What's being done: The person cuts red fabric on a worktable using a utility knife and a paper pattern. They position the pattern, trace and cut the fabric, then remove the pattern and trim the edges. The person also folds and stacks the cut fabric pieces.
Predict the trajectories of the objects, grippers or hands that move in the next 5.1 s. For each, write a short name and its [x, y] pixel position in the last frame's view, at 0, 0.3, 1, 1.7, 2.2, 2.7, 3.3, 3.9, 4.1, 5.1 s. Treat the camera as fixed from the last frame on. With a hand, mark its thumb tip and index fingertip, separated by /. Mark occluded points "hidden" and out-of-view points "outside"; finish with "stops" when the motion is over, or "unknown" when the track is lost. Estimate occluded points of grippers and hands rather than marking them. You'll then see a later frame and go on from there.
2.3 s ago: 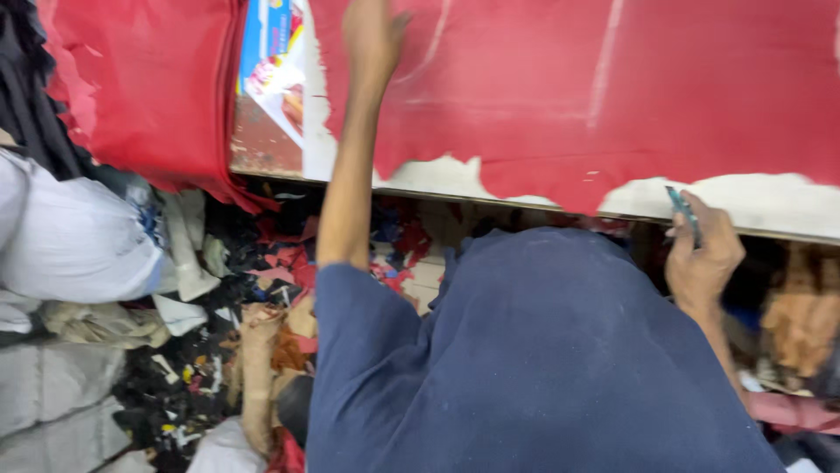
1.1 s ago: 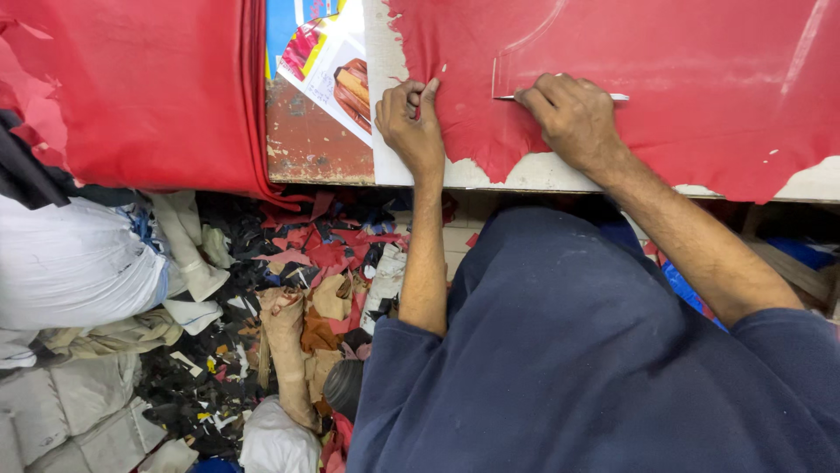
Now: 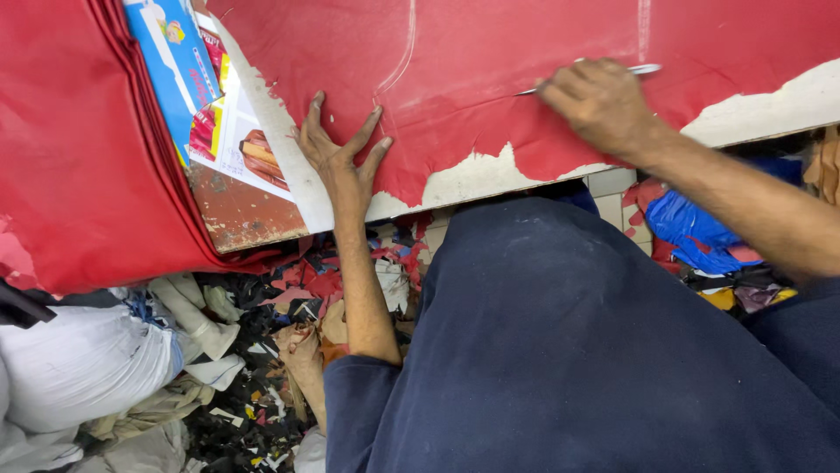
teal utility knife: [591, 80] [700, 54] [714, 96] [785, 74] [772, 15] outside outside [766, 106] outside outside
red fabric panel with pink underside: [617, 39] [617, 39] [617, 39] outside outside outside outside outside outside outside
left hand: [393, 144]/[377, 114] [391, 144]/[375, 113] [391, 101]/[379, 104] [411, 51]/[410, 51] outside outside outside outside outside outside
right hand: [558, 99]/[550, 89] [663, 71]/[652, 64] [692, 90]/[687, 93] [754, 72]/[770, 59] [723, 32]/outside outside outside [788, 61]/[772, 41] outside outside

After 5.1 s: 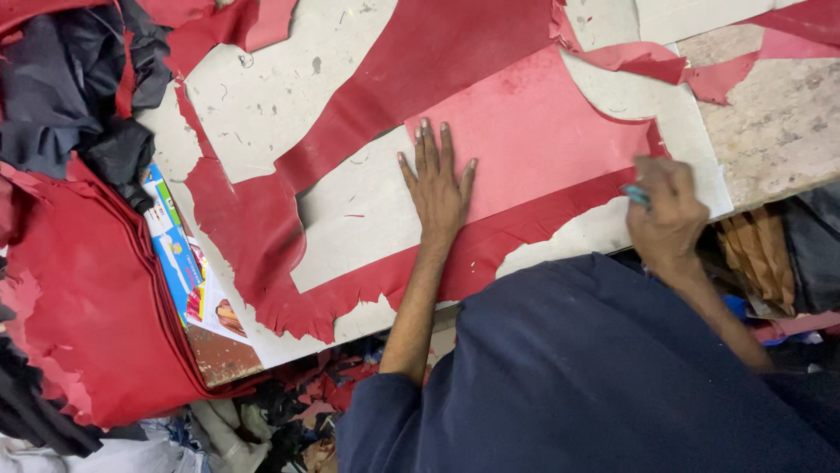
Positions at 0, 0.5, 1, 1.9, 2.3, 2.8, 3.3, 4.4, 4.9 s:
teal utility knife: [638, 196] [619, 193] [620, 195] [628, 205] [491, 244] [483, 235] [542, 205] [745, 92] [745, 92]
red fabric panel with pink underside: [525, 138] [532, 134] [529, 136] [524, 151] [524, 151] [524, 151] [524, 151] [528, 137] [500, 143]
left hand: [475, 161]/[442, 125] [471, 161]/[440, 125] [465, 179]/[445, 138] [460, 217]/[452, 165] [465, 220]/[458, 162] [467, 223]/[461, 162] [457, 233]/[456, 168] [460, 176]/[452, 170] [417, 163]/[417, 151]
right hand: [636, 178]/[638, 154] [615, 202]/[616, 158] [620, 199]/[616, 155] [631, 185]/[636, 159] [500, 226]/[484, 220] [492, 222]/[485, 219] [535, 212]/[524, 203] [620, 142]/[633, 109] [594, 135]/[609, 125]

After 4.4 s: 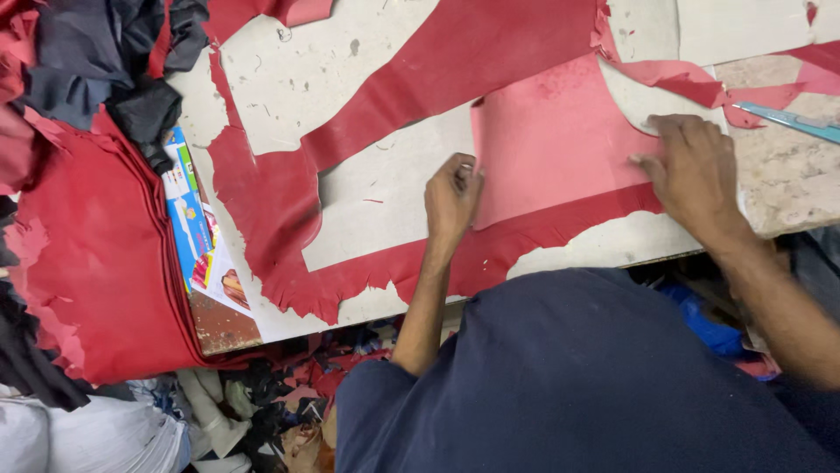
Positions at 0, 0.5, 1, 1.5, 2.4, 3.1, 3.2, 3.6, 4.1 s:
red fabric panel with pink underside: [558, 142] [532, 144] [505, 179] [446, 219] [470, 196] [700, 213] [759, 201] [582, 199] [472, 284]
cream paper pattern: hidden hidden hidden hidden outside outside outside [332, 185] [388, 188]
left hand: [484, 174]/[476, 167] [448, 154]/[449, 142] [437, 197]/[428, 191] [382, 238]/[378, 239] outside unknown
right hand: [647, 159]/[664, 127] [623, 149]/[638, 140] [574, 103]/[586, 78] [556, 73]/[560, 67] [491, 200]/[501, 186] [733, 238]/[764, 200] [768, 239]/[803, 205] [624, 189]/[641, 139] [518, 285]/[511, 238]

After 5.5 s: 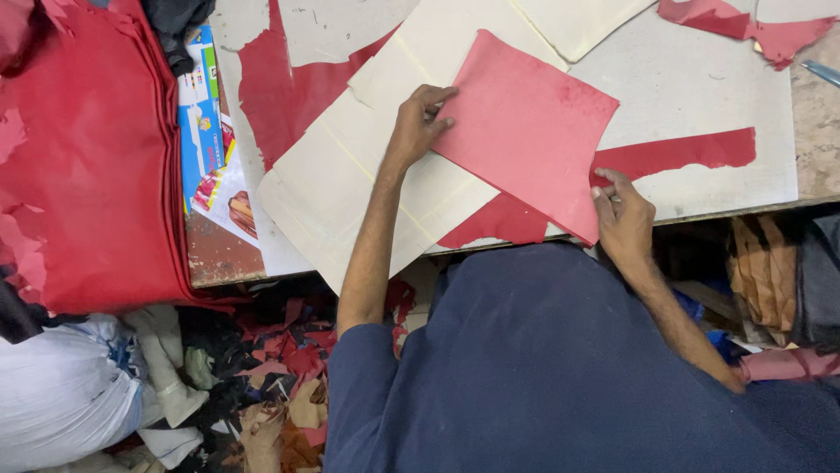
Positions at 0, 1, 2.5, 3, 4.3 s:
red fabric panel with pink underside: [525, 129] [494, 64] [502, 60] [499, 65] [486, 67]
left hand: [451, 124]/[456, 90] [419, 33]/[437, 4] [452, 28]/[447, 18] [435, 32]/[448, 7] [415, 28]/[430, 2]
right hand: [593, 192]/[597, 170] [522, 162]/[523, 136] [527, 170]/[528, 141] [527, 171]/[528, 141] [525, 169]/[534, 137]

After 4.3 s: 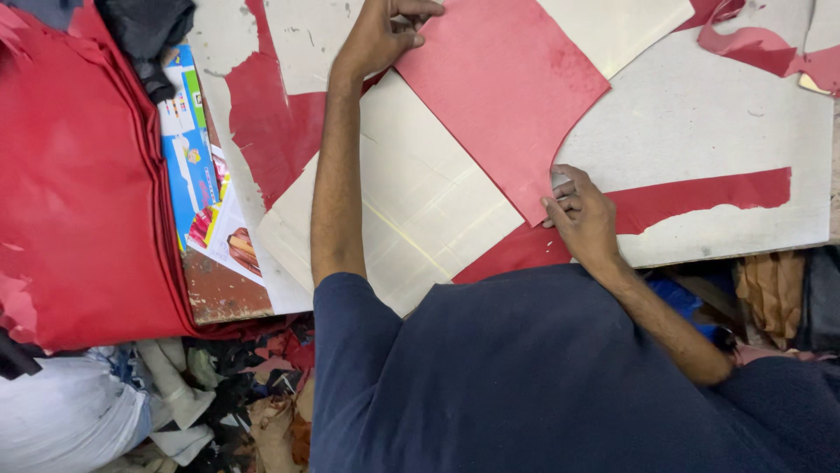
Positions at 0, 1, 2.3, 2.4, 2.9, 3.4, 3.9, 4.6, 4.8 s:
red fabric panel with pink underside: [501, 89] [515, 82] [508, 101] [510, 99] [509, 71] [516, 100] [516, 97] [511, 75] [508, 74]
left hand: [421, 43]/[438, 14] [438, 20]/[442, 1] [487, 50]/[457, 1] [485, 50]/[455, 0] [485, 51]/[460, 9] [486, 53]/[465, 27] [484, 54]/[463, 29] [423, 31]/[448, 9] [417, 26]/[438, 14]
right hand: [544, 200]/[554, 167] [540, 199]/[538, 174] [481, 25]/outside [490, 12]/outside [493, 113]/[486, 45] [533, 176]/[517, 146] [473, 153]/[500, 91] [439, 109]/[457, 46] [434, 104]/[454, 37]

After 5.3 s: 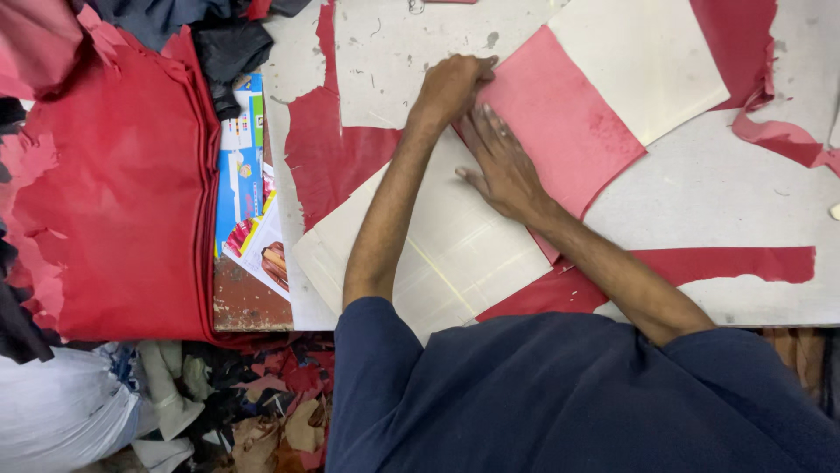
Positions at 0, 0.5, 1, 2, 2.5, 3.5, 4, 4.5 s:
red fabric panel with pink underside: [551, 131] [538, 149] [547, 161] [700, 223] [687, 265] outside outside [689, 230]
left hand: [476, 84]/[488, 74] [497, 93]/[505, 62] [501, 106]/[509, 77] [765, 273]/[766, 263] [595, 294]/[607, 275] [609, 311]/[593, 287] [660, 234]/[747, 218] [625, 171]/[610, 163]
right hand: [463, 175]/[471, 124] [530, 128]/[572, 38] [514, 85]/[524, 30] [837, 287]/[784, 236] [733, 306]/[737, 280] outside outside [715, 303]/[697, 295]

